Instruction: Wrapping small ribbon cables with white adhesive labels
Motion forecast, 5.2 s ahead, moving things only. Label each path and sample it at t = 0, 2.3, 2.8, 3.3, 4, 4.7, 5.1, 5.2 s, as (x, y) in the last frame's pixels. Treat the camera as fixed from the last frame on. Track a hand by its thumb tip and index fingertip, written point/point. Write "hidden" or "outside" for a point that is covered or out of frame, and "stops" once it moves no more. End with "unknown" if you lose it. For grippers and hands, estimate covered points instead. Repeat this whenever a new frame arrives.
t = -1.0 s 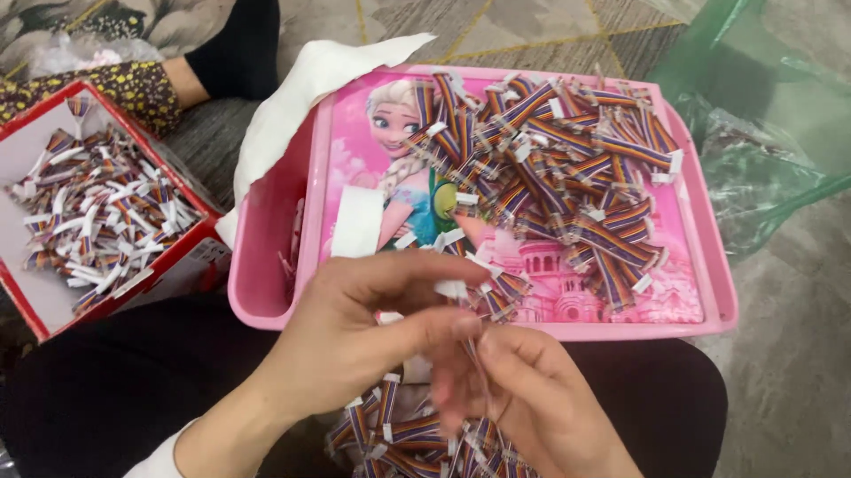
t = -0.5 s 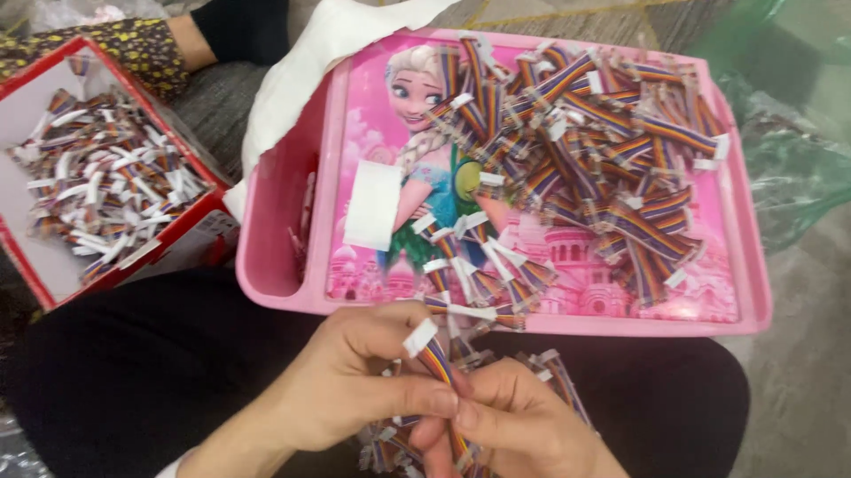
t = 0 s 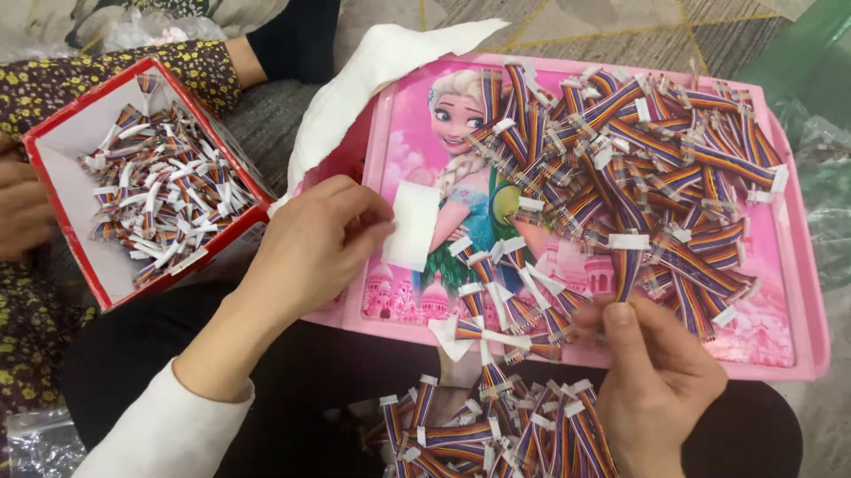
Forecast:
rainbow ribbon cable: (626, 289) hidden hidden hidden (521, 310) (525, 352) (536, 338) (499, 357)
white adhesive label: hidden (396, 213) (392, 202) (397, 237) (430, 372) (438, 360) (459, 380) (472, 400)
left hand: (382, 236)/(380, 225) (376, 223)/(369, 218) (366, 245)/(363, 245) (381, 288)/(389, 206) (414, 398)/(432, 351) (457, 397)/(452, 351) (447, 416)/(466, 392) (480, 433)/(487, 418)
right hand: (619, 313)/(617, 296) (535, 111)/(529, 103) unknown

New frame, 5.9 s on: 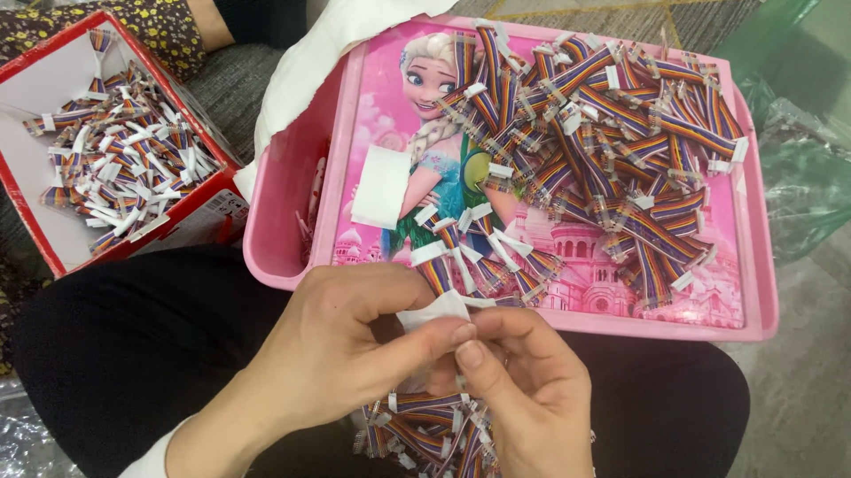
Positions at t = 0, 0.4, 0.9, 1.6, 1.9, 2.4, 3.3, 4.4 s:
rainbow ribbon cable: (449, 312) (451, 342) (472, 378) (469, 363) (468, 388) hidden hidden hidden
white adhesive label: (436, 316) (452, 321) (467, 379) (469, 359) (468, 391) hidden hidden hidden
rainbow ribbon cable: hidden hidden hidden hidden hidden (706, 260) (502, 354) (493, 345)
left hand: (450, 336)/(413, 341) (408, 330)/(425, 373) (450, 397)/(457, 386) (440, 394)/(465, 359) (445, 407)/(455, 378) (476, 260)/(511, 237) (488, 365)/(526, 289) (487, 316)/(505, 294)
right hand: (471, 352)/(470, 328) (473, 374)/(479, 359) (475, 396)/(464, 329) (485, 403)/(479, 379) (474, 408)/(478, 384) (691, 264)/(699, 243) (506, 372)/(472, 371) (496, 372)/(466, 371)

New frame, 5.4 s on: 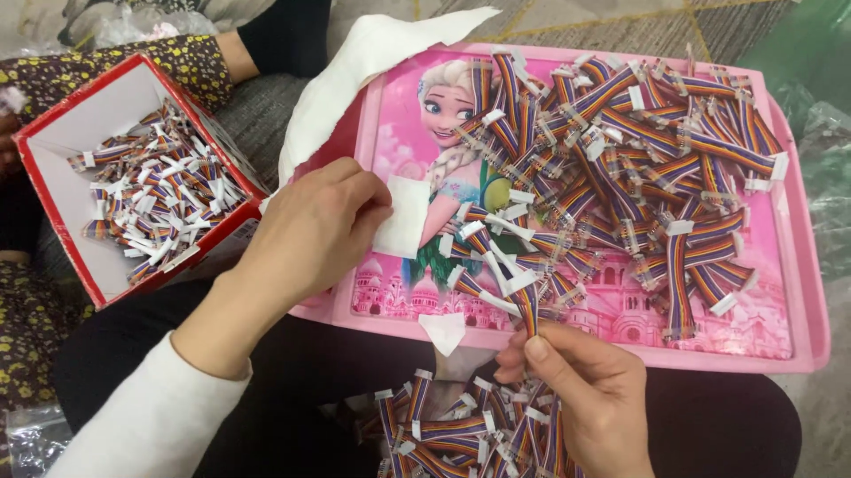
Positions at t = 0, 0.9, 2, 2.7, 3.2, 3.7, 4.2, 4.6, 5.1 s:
rainbow ribbon cable: (529, 323) (522, 314) (472, 349) (461, 327) (455, 379) (491, 430) (463, 454) (481, 427) (462, 418)
white adhesive label: (402, 216) (410, 216) (450, 390) (444, 346) (465, 358) (481, 421) (460, 450) (473, 428) (461, 419)
left hand: (380, 214)/(379, 202) (399, 239)/(387, 235) (453, 399)/(460, 401) (470, 360)/(457, 373) (405, 367)/(460, 397) (455, 457)/(446, 456) (427, 460)/(431, 463) (430, 448)/(451, 434) (435, 430)/(447, 415)
right hand: (539, 351)/(520, 332) (528, 342)/(517, 323) (483, 378)/(464, 352) (480, 378)/(482, 350) (485, 406)/(493, 391) (491, 443)/(507, 420) (481, 471)/(479, 441) (491, 449)/(489, 414) (484, 435)/(481, 416)

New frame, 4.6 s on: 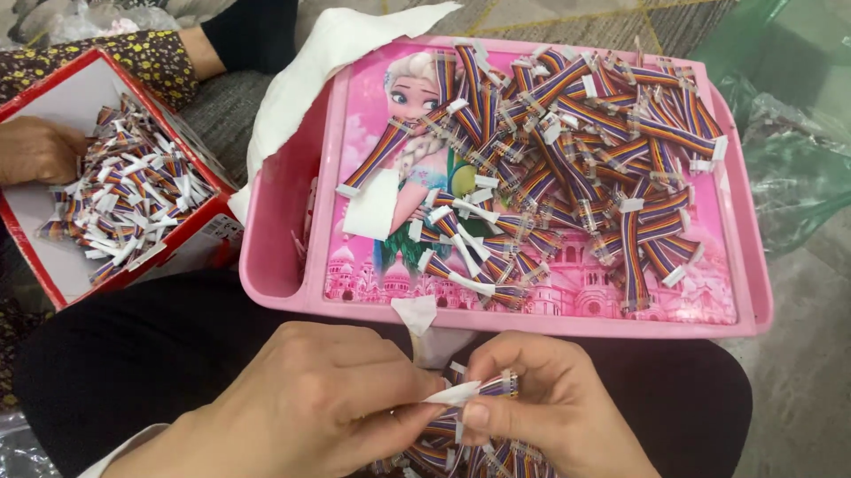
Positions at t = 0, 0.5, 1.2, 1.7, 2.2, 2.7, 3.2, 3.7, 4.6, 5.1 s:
rainbow ribbon cable: (461, 392) (444, 383) (444, 381) (516, 240) (520, 253) stops
white adhesive label: (453, 394) (443, 384) (444, 381) (516, 240) (520, 253) stops
rainbow ribbon cable: (374, 157) (374, 157) (374, 157) (362, 153) (420, 335) (415, 343) (438, 372) (483, 296) stops
left hand: (414, 414)/(433, 398) (418, 398)/(429, 383) (443, 390)/(423, 379) (344, 162)/(329, 166) (419, 331)/(438, 273) (410, 310)/(428, 295) (436, 391)/(445, 387) (352, 204)/(351, 194) (365, 190)/(351, 183) (364, 212)/(360, 209)
right hand: (472, 417)/(470, 386) (465, 402)/(461, 384) (457, 388)/(448, 360) (524, 274)/(535, 239) (436, 338)/(399, 355) (415, 372)/(389, 388) (450, 408)/(435, 422) (491, 323)/(471, 321) stops

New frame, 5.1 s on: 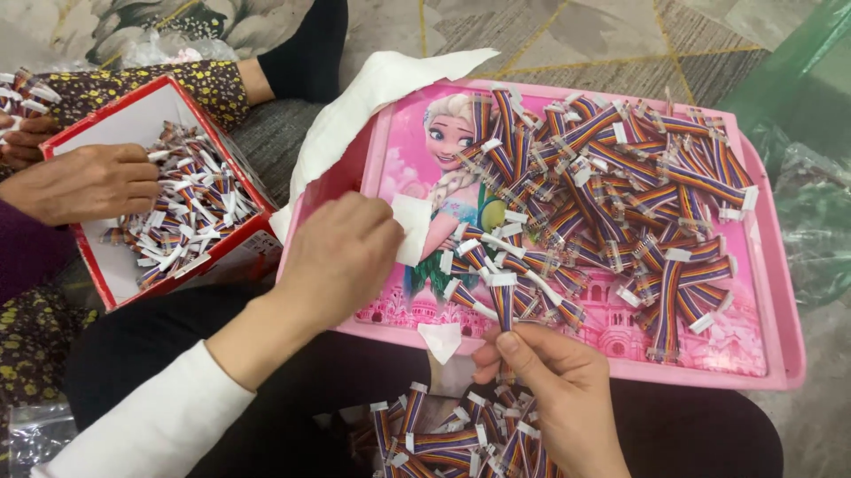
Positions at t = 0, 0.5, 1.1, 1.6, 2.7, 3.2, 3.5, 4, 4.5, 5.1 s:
rainbow ribbon cable: (505, 323) (515, 318) (525, 342) (478, 344) (477, 398) (491, 410) (491, 402) (491, 400) (527, 271) hidden
white adhesive label: (410, 228) (415, 336) (450, 369) (467, 360) (470, 373) (485, 415) (486, 407) (486, 405) (519, 272) hidden
rainbow ribbon cable: (669, 304) (669, 304) (669, 304) (669, 304) (669, 304) (669, 304) (669, 304) (669, 304) (669, 304) (577, 356)
left hand: (397, 233)/(394, 231) (414, 361)/(409, 332) (434, 369)/(440, 370) (475, 368)/(449, 380) (456, 409)/(478, 395) (476, 456)/(467, 428) (470, 413)/(460, 412) (459, 414)/(466, 390) (501, 311)/(543, 271) (557, 326)/(585, 289)
right hand: (507, 343)/(489, 338) (518, 342)/(499, 335) (528, 364)/(499, 368) (488, 382)/(468, 347) (481, 426)/(480, 412) (507, 429)/(503, 407) (495, 431)/(493, 413) (497, 427)/(494, 411) (636, 325)/(659, 313) (564, 373)/(543, 367)

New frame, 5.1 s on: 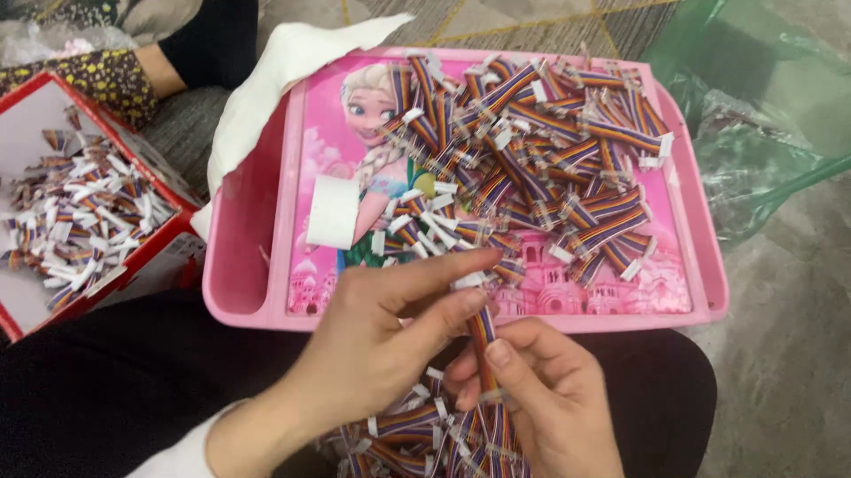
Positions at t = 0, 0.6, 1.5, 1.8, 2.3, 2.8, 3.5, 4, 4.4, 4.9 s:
rainbow ribbon cable: (481, 335) (431, 388) (530, 271) (527, 274) (523, 275) (518, 278) (512, 277) (424, 344) (452, 327) (410, 333)
white adhesive label: hidden hidden (350, 213) (350, 213) (349, 213) (346, 212) (362, 306) (379, 376) (385, 357) (390, 358)
left hand: (473, 307)/(499, 267) (416, 415)/(409, 414) (333, 203)/(326, 199) (319, 201)/(317, 201) (329, 203)/(326, 197) (325, 206)/(319, 204) (352, 311)/(350, 310) (362, 400)/(356, 354) (351, 359)/(361, 353) (401, 357)/(396, 361)
right hand: (498, 352)/(479, 349) (437, 426)/(423, 447) (526, 301)/(522, 280) (523, 300)/(518, 283) (517, 302)/(515, 284) (514, 302)/(513, 285) (506, 298)/(506, 281) (437, 377)/(417, 382) (453, 358)/(433, 353) (430, 390)/(401, 351)

